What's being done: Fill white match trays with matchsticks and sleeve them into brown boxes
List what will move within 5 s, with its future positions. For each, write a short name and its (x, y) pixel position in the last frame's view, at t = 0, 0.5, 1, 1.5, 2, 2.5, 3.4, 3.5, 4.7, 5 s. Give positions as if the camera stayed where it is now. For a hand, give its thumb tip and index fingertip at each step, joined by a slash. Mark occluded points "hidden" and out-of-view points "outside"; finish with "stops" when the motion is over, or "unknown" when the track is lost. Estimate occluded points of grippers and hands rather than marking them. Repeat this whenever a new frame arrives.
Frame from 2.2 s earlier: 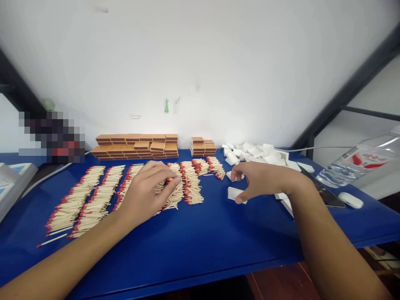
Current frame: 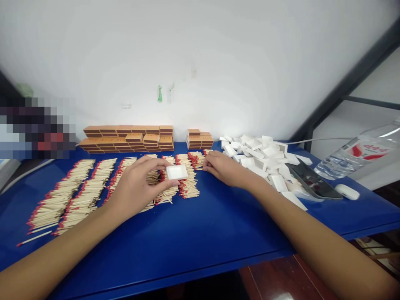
white match tray: (177, 172) (179, 177) (178, 175) (178, 173) (178, 174) (178, 175) (180, 180) (180, 180) (179, 175) (179, 175)
red-tipped matchsticks: hidden hidden (201, 166) (206, 168) (205, 172) (205, 173) (181, 180) (181, 182) hidden hidden
left hand: (177, 181)/(170, 166) (182, 186)/(174, 171) (180, 183)/(171, 168) (178, 182)/(171, 168) (178, 183)/(171, 168) (178, 184)/(172, 169) (183, 190)/(177, 173) (184, 191)/(178, 174) (179, 183)/(172, 170) (180, 184)/(171, 171)
right hand: (205, 166)/(208, 170) (188, 175)/(189, 181) (207, 163)/(211, 164) (211, 166)/(211, 170) (208, 170)/(208, 171) (209, 171)/(212, 174) (188, 180)/(190, 183) (189, 181)/(190, 184) (205, 169)/(208, 172) (205, 169)/(208, 172)

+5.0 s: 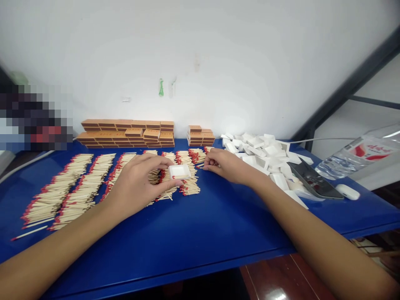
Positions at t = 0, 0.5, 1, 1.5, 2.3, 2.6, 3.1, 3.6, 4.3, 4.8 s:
right hand: (205, 166)/(209, 170) (204, 166)/(207, 169) (205, 165)/(208, 168) (206, 168)/(207, 171) (204, 159)/(203, 164) (203, 164)/(200, 167) (203, 164)/(205, 168) (194, 167)/(198, 169) (207, 163)/(205, 165) (204, 163)/(201, 164)

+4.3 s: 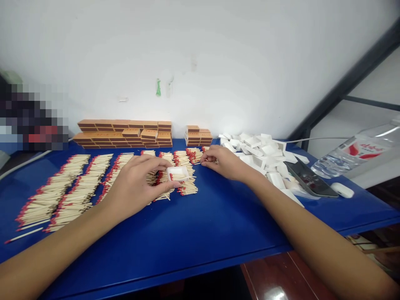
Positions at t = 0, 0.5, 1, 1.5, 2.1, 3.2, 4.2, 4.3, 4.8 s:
red-tipped matchsticks: hidden hidden hidden hidden hidden (199, 166) (180, 177) stops
right hand: (204, 162)/(203, 165) (202, 163)/(199, 164) (201, 161)/(204, 164) (191, 166)/(192, 169) (202, 163)/(202, 166) (202, 160)/(201, 164) (183, 175)/(185, 178) (186, 172)/(188, 176) (187, 179)/(192, 183)

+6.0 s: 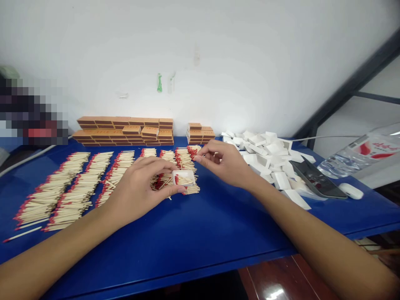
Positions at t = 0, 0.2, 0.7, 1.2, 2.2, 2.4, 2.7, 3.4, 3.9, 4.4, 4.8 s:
red-tipped matchsticks: hidden hidden (200, 161) (199, 163) (183, 176) (184, 176) (182, 178) hidden hidden hidden hidden
right hand: (198, 157)/(199, 160) (206, 158)/(203, 158) (204, 159)/(204, 161) (203, 162)/(203, 162) (186, 172)/(189, 175) (189, 173)/(192, 174) (187, 179)/(190, 178) (192, 168)/(193, 171) (202, 160)/(203, 163) (203, 158)/(201, 161) (202, 159)/(204, 162)

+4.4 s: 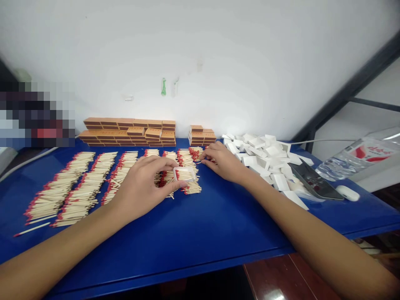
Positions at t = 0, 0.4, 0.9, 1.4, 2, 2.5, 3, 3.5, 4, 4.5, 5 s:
right hand: (204, 160)/(202, 162) (203, 161)/(205, 164) (201, 160)/(202, 163) (191, 168)/(190, 171) (207, 154)/(202, 155) (203, 161)/(202, 163) (203, 161)/(202, 164) (206, 156)/(206, 159) (199, 158)/(199, 161) (196, 165)/(193, 169) (206, 160)/(206, 164)

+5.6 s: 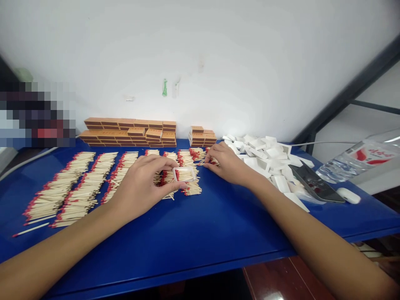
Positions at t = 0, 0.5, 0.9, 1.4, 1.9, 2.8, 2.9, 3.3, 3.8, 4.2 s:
right hand: (207, 163)/(208, 165) (206, 163)/(208, 166) (203, 163)/(203, 165) (203, 164)/(198, 163) (204, 162)/(207, 166) (204, 158)/(199, 159) stops

